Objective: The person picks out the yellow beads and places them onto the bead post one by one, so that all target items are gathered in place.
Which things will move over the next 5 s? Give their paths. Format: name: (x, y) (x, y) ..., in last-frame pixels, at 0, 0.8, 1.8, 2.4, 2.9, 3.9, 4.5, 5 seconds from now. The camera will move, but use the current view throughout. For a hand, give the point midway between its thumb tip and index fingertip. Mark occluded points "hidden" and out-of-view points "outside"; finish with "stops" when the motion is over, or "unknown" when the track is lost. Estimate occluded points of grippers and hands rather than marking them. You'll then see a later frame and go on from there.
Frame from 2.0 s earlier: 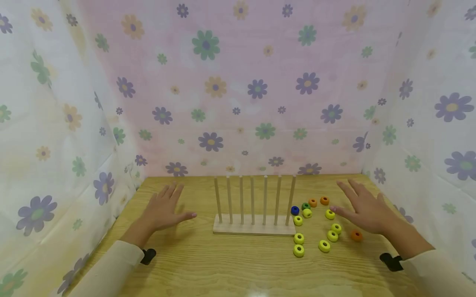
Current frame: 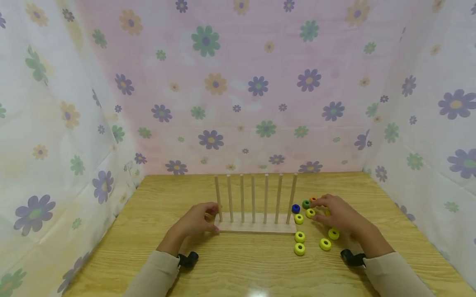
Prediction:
yellow bead: (310, 213) (311, 217) (311, 207) (308, 201) (308, 195) (305, 185) (303, 178) (299, 174)
right hand: (316, 214) (315, 217) (315, 208) (312, 202) (313, 197) (310, 187) (308, 180) (304, 176)

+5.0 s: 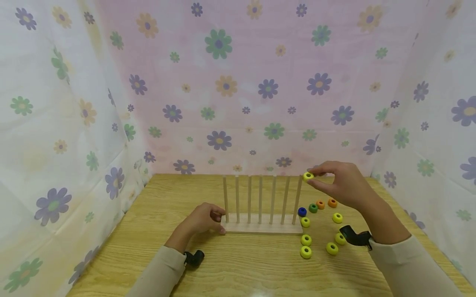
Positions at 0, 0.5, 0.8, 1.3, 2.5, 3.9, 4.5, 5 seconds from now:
yellow bead: (308, 177) (307, 172) (302, 170) (291, 171) (265, 172) (237, 171) (229, 173) (225, 175)
right hand: (313, 179) (313, 174) (308, 173) (296, 173) (269, 174) (241, 174) (232, 176) (230, 175)

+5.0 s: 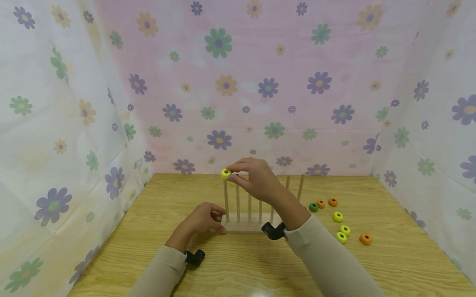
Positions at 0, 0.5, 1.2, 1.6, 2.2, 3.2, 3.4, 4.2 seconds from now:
yellow bead: (225, 174) (225, 173) (224, 175) (223, 176) (223, 177) (227, 220) stops
right hand: (230, 175) (230, 174) (229, 177) (229, 178) (229, 178) (231, 176) (234, 175) (246, 175)

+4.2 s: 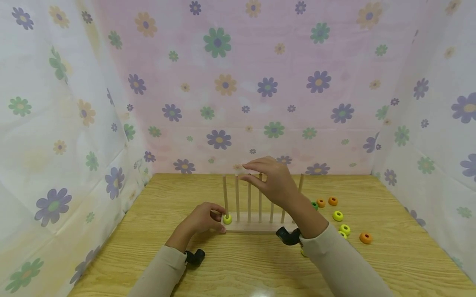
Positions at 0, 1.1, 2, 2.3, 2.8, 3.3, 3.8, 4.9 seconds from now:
right hand: (246, 174) (276, 178) (301, 180) (317, 177) (336, 183) (336, 194) (339, 203) (340, 212)

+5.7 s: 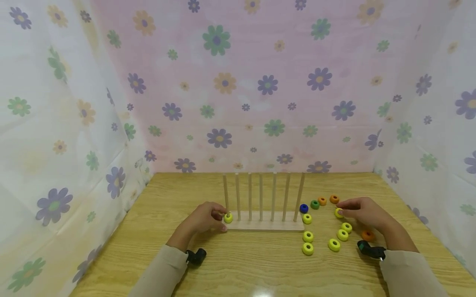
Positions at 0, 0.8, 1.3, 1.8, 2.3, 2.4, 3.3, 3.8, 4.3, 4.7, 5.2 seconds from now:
yellow bead: (339, 213) (340, 213) (340, 212) (339, 212) (337, 210) (337, 209) (336, 203) (334, 197) (330, 191) (325, 186) (323, 178)
right hand: (342, 210) (343, 214) (343, 213) (343, 213) (341, 212) (341, 211) (340, 204) (338, 198) (334, 194) (329, 188) (328, 180)

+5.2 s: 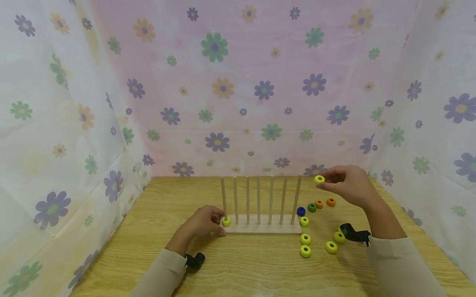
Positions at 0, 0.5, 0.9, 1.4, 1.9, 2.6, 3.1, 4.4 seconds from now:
yellow bead: (319, 180) (316, 175) (311, 171) (306, 168) (295, 165) (282, 162) (270, 163) (245, 168)
right hand: (324, 183) (320, 178) (316, 174) (310, 170) (299, 167) (285, 164) (273, 166) (248, 171)

